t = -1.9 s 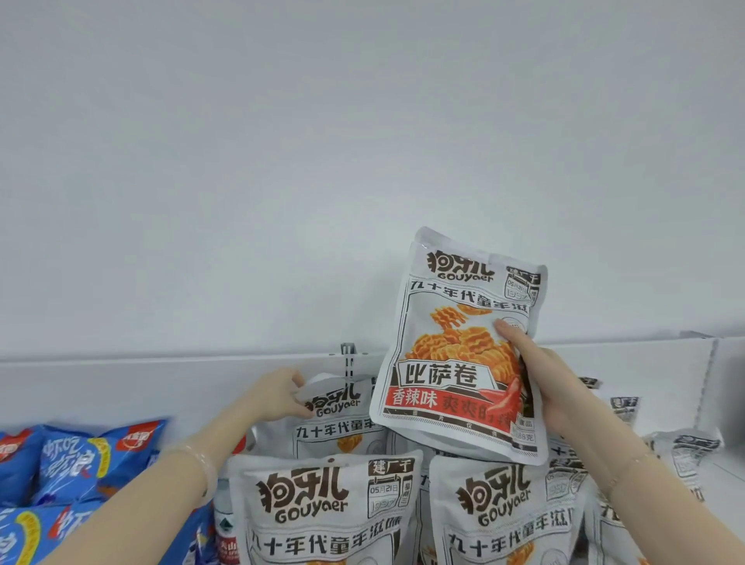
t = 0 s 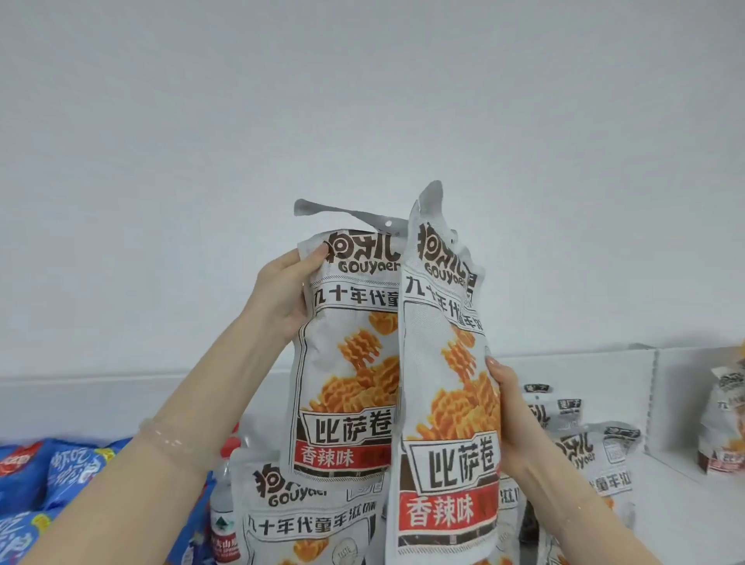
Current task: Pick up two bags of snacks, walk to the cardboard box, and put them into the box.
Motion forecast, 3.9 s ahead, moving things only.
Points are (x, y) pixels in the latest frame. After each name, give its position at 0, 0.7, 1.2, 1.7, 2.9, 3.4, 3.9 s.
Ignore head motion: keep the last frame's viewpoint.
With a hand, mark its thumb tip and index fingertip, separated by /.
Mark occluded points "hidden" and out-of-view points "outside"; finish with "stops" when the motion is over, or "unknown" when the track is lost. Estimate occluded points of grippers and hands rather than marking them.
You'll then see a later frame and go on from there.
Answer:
white Gouyaer snack bag: (446, 390) outside hidden hidden hidden hidden hidden
white Gouyaer snack bag with torn top: (349, 355) (650, 505) hidden hidden hidden hidden hidden
left hand: (329, 251)/(337, 250) (649, 503)/(611, 429) unknown
right hand: (487, 381)/(433, 375) outside unknown

